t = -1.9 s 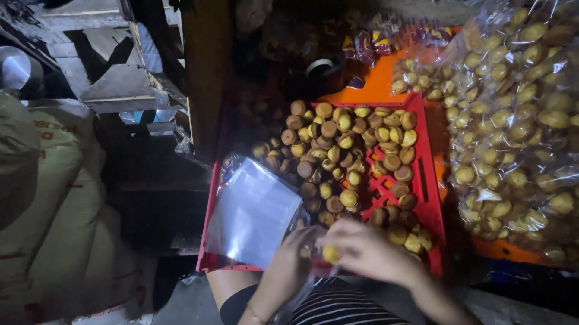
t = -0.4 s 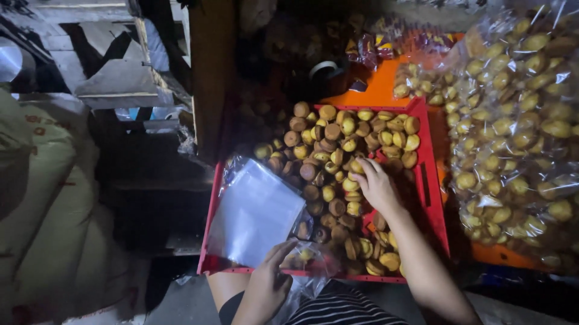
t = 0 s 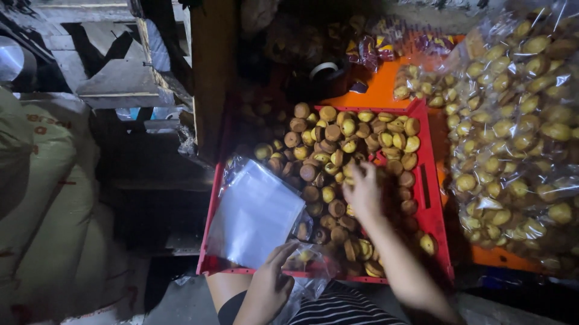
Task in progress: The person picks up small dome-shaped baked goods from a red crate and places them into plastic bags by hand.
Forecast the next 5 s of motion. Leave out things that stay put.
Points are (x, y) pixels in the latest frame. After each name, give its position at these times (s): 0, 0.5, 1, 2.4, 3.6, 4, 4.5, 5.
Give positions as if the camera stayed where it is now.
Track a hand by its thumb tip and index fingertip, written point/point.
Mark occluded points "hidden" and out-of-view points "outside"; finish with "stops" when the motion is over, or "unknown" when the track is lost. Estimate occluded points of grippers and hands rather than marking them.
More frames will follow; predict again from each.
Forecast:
clear plastic bag: (309, 269) (309, 269) (309, 264) (329, 262) (334, 265) (322, 253) (416, 121) (440, 91)
handful of dome-shaped pastries: (353, 173) (300, 164) (294, 164) (331, 255) (336, 260) hidden hidden hidden
left hand: (284, 280)/(301, 244) (288, 281)/(304, 241) (293, 260)/(305, 229) (317, 278)/(335, 238) (321, 278)/(336, 234) (317, 260)/(332, 222) (282, 226)/(278, 213) (269, 239)/(266, 237)
right hand: (346, 184)/(350, 164) (307, 178)/(296, 162) (295, 167)/(294, 154) (383, 224)/(368, 216) (357, 218)/(365, 198) (323, 251)/(321, 243) (432, 113)/(433, 115) (446, 92)/(443, 91)

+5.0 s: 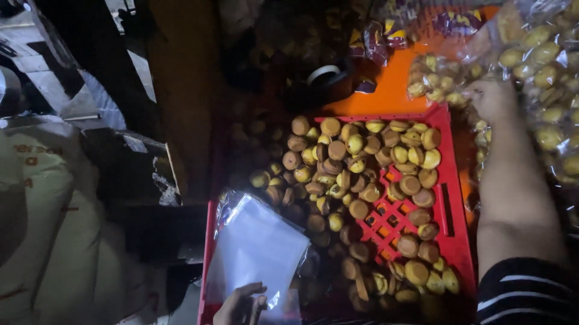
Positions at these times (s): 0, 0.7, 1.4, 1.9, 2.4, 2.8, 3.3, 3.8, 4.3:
clear plastic bag: (267, 284) (330, 300) (309, 308) (311, 314) (321, 318) (336, 307) (322, 279) (328, 316) (330, 306)
handful of dome-shaped pastries: hidden hidden (329, 209) (351, 203) (375, 196) (360, 210) (347, 261) outside outside
small dome-shaped pastry: hidden hidden hidden hidden hidden hidden hidden (355, 245) (362, 269)
left hand: (266, 297)/(264, 291) (331, 299)/(328, 291) outside/(285, 312) outside/(287, 321) outside outside/(338, 308) outside/(368, 309) outside/(332, 314) outside/(332, 311)
right hand: (470, 89)/(466, 87) (342, 321)/(332, 284) (342, 218)/(318, 212) (344, 211)/(351, 195) (368, 208)/(378, 188) (353, 224)/(361, 196) (322, 299)/(311, 293) (352, 248)/(359, 239) (363, 281)/(348, 271)

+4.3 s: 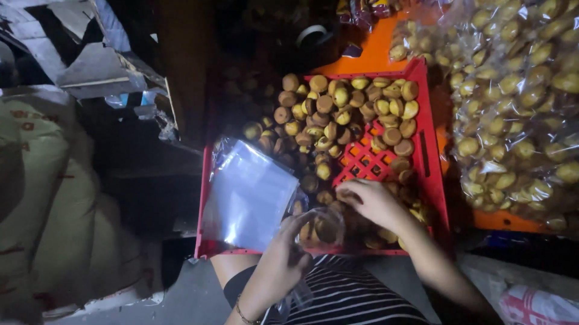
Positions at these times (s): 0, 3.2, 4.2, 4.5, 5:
clear plastic bag: (318, 235) (460, 51) hidden hidden hidden
clear plastic bag: hidden (256, 222) (286, 232) (294, 238) (296, 240)
handful of dome-shaped pastries: hidden hidden (327, 161) (312, 182) (318, 132)
left hand: (302, 257)/(318, 214) (252, 255)/(256, 244) (250, 242)/(262, 230) (257, 247)/(269, 231) (263, 246)/(273, 234)
right hand: (347, 206)/(334, 197) (441, 70)/(441, 66) (320, 173)/(320, 158) (314, 192)/(304, 178) (330, 144)/(309, 135)

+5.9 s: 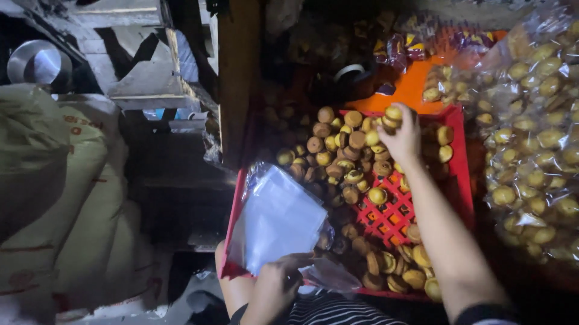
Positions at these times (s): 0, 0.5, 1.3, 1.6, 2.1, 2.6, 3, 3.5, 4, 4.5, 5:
clear plastic bag: (327, 274) (337, 273) (352, 271) (353, 262) (371, 260) (380, 258) (373, 259) (498, 112) hidden hidden hidden
clear plastic bag: hidden hidden hidden hidden hidden hidden hidden (281, 253) (281, 251) (339, 260) (337, 292)
handful of dome-shaped pastries: (392, 119) (390, 132) hidden hidden (366, 255) (385, 259) (373, 269) hidden hidden hidden hidden
left hand: (296, 281)/(314, 265) (307, 271)/(318, 267) (354, 284)/(369, 253) (342, 280)/(354, 246) (362, 272)/(377, 234) (379, 267)/(397, 224) (356, 253)/(371, 235) (273, 296)/(274, 286) (274, 287)/(277, 276) (316, 276)/(318, 274) (306, 273)/(305, 272)
right hand: (379, 130)/(393, 109) (383, 140)/(390, 118) (356, 273)/(343, 271) (375, 206)/(378, 193) (394, 232)/(397, 229) (406, 255)/(412, 240) (388, 246)/(388, 243) (494, 116)/(490, 119) (467, 126)/(476, 107) (363, 251)/(370, 251) (358, 270)/(372, 278)

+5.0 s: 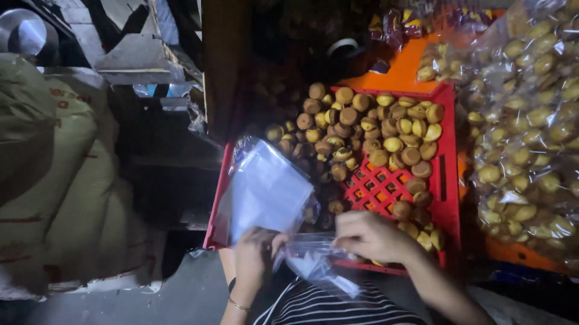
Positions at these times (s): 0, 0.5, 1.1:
clear plastic bag: (315, 257) (286, 261) (285, 258)
handful of dome-shaped pastries: hidden (333, 133) (325, 108)
left hand: (285, 239)/(285, 239) (258, 255)/(267, 241) (262, 248)/(273, 239)
right hand: (336, 237)/(349, 244) (328, 143)/(333, 135) (314, 117)/(329, 99)

